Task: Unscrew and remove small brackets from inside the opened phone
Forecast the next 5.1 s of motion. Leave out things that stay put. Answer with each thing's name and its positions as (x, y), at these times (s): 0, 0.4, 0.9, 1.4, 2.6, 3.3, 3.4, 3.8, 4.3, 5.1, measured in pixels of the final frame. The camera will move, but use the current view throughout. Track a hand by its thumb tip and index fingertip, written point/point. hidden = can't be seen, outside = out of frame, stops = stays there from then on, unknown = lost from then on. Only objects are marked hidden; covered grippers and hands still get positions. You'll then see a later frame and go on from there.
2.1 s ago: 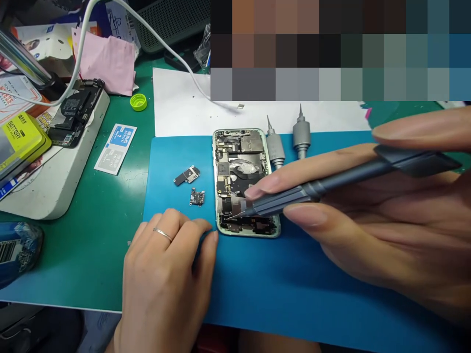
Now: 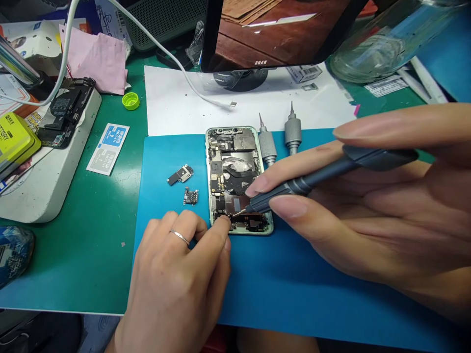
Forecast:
dark grey precision screwdriver: (320, 179) (311, 180) hidden hidden hidden hidden hidden hidden hidden (348, 184)
left hand: (217, 235)/(228, 221) (219, 236)/(230, 222) (221, 238)/(230, 219) (214, 229)/(224, 223) (217, 230)/(225, 227) (219, 230)/(228, 235) stops

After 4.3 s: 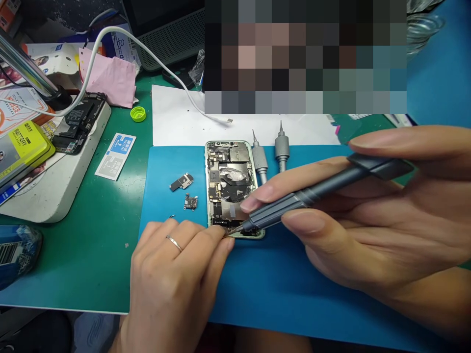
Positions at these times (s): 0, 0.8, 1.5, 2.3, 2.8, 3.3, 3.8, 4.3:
dark grey precision screwdriver: (318, 192) (315, 191) (314, 191) (310, 188) (311, 188) (313, 189) (310, 189) (298, 192)
left hand: (222, 232)/(226, 237) (220, 231)/(227, 236) (221, 233)/(227, 239) (216, 233)/(222, 228) (215, 233)/(222, 230) (216, 232)/(221, 235) stops

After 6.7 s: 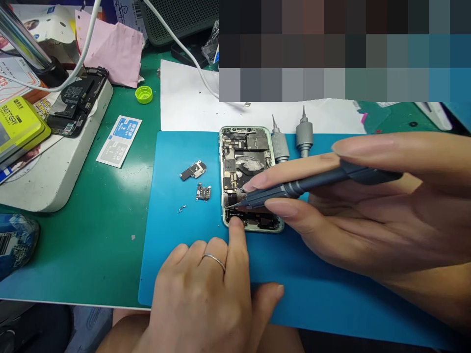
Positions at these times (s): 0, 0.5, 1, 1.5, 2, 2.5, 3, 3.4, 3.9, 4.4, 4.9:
dark grey precision screwdriver: hidden hidden (293, 195) (292, 208) (279, 206) (295, 184) hidden (284, 206) hidden hidden (337, 160)
left hand: (277, 276)/(237, 218) (285, 275)/(236, 220) (284, 273)/(236, 220) (283, 275)/(233, 225) (269, 275)/(240, 218) (261, 272)/(239, 219) (283, 277)/(240, 229) (255, 276)/(247, 238) (213, 232)/(221, 229) (221, 232)/(238, 217) (229, 236)/(248, 214)

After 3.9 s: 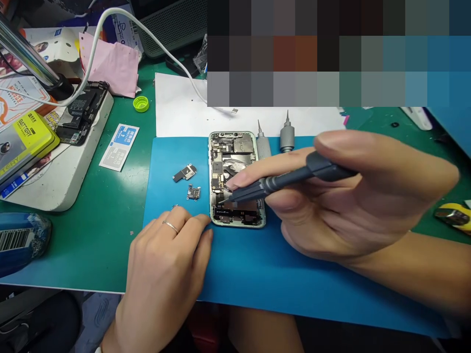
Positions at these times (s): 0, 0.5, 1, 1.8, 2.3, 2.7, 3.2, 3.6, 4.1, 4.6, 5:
dark grey precision screwdriver: (283, 180) (279, 187) (282, 167) (281, 167) (284, 164) (286, 163) (271, 178) (270, 179) (272, 178) (270, 177) (283, 174)
left hand: (203, 228)/(210, 226) (208, 227)/(224, 214) (215, 231)/(233, 212) (219, 230)/(236, 210) (218, 230)/(233, 208) (215, 235)/(240, 218) (217, 243)/(230, 245) (224, 245)/(235, 237) (219, 236)/(231, 226) (219, 236)/(232, 231) (215, 236)/(234, 216)

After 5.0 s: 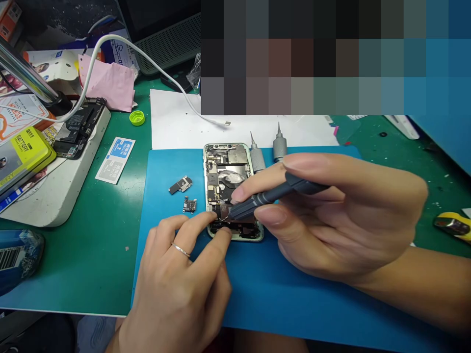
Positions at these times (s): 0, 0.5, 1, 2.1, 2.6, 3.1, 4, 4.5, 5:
dark grey precision screwdriver: (272, 195) (297, 197) (281, 192) (273, 195) (297, 189) (274, 203) (253, 215) (252, 216) hidden
small square metal bracket: (190, 205) (190, 205) (190, 205) (190, 205) (193, 204) (195, 203) (214, 198) (216, 198) (216, 211)
left hand: (213, 252)/(231, 231) (202, 256)/(220, 240) (159, 233)/(169, 219) (191, 242)/(204, 214) (192, 237)/(194, 203) (199, 249)/(197, 201) (222, 251)/(214, 201) (227, 256)/(217, 203) (208, 245)/(214, 212)

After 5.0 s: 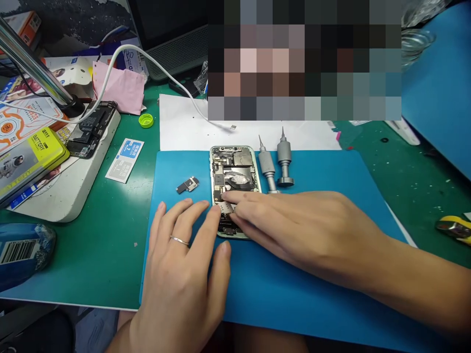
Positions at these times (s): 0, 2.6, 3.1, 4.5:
dark grey precision screwdriver: hidden hidden (214, 226) (311, 213)
left hand: (216, 242)/(221, 210) (160, 229)/(174, 216) (159, 227)/(171, 215) (214, 226)/(210, 200)

